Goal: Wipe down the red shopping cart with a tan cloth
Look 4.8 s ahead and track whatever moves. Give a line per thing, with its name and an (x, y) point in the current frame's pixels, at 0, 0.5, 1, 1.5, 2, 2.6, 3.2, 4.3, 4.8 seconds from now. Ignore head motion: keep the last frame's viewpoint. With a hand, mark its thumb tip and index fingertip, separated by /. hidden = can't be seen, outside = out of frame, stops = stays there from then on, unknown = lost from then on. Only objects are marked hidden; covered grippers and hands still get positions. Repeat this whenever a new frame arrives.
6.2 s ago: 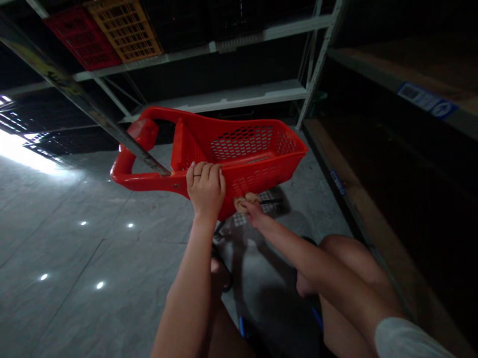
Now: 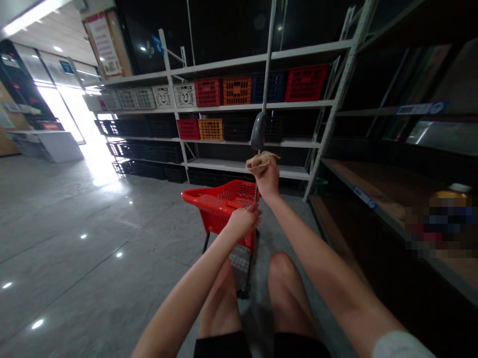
red shopping cart: (228, 209) (232, 214) (235, 214) (244, 217) (250, 216) (254, 219) (255, 214) (257, 200) (262, 208)
tan cloth: (249, 190) (255, 206) (247, 205) (287, 202) (256, 202) (246, 213) (251, 213) (263, 221) (286, 227)
left hand: (257, 216)/(257, 211) (221, 200)/(220, 200) (229, 199)/(227, 203) (239, 200)/(236, 205) (247, 198)/(245, 199) (240, 211)/(248, 201) (247, 208)/(248, 200) (263, 207)/(260, 206) (280, 219)/(288, 211)

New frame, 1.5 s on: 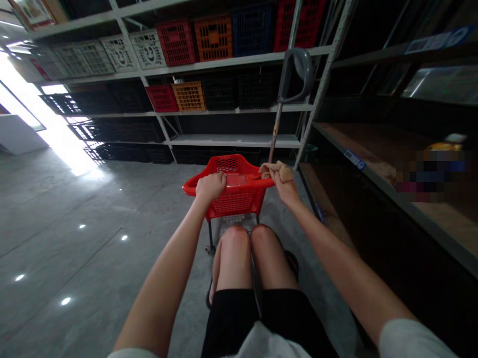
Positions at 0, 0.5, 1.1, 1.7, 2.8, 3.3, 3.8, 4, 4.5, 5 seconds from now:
red shopping cart: (232, 191) (238, 190) (242, 192) (244, 187) (245, 172) (251, 180) (256, 182) (263, 179) (267, 182) (269, 181)
tan cloth: (277, 171) (243, 174) (233, 187) (238, 186) (252, 193) (276, 197) (285, 169) (287, 161) (288, 170) (285, 177)
left hand: (224, 174)/(222, 179) (233, 171)/(232, 173) (227, 186)/(234, 174) (234, 182)/(235, 173) (252, 178)/(248, 178) (270, 189)/(278, 180) unknown
right hand: (272, 170)/(273, 170) (236, 182)/(236, 172) (255, 194)/(255, 168) (262, 191)/(255, 173) (274, 175)/(268, 158) (303, 173)/(288, 164) (294, 174)/(295, 161) (305, 173)/(299, 161) (313, 165)/(305, 158) (311, 166)/(304, 159)

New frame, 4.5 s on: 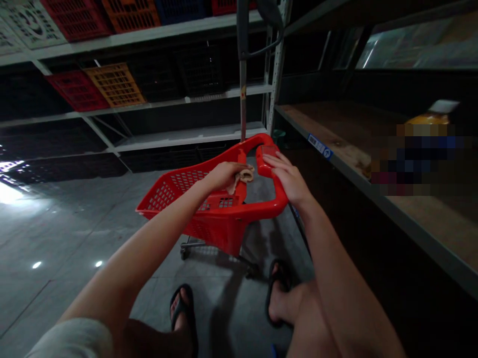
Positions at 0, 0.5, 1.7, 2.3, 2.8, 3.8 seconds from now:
red shopping cart: (213, 202) (210, 204) (199, 208) (204, 194) (210, 197) (227, 181)
tan cloth: (242, 177) (235, 190) (231, 189) (244, 171) (246, 192) (234, 166)
left hand: (238, 177)/(252, 173) (235, 189)/(244, 183) (227, 186)/(228, 174) (226, 195)/(230, 189) (226, 190)/(234, 170) (206, 187)/(215, 161)

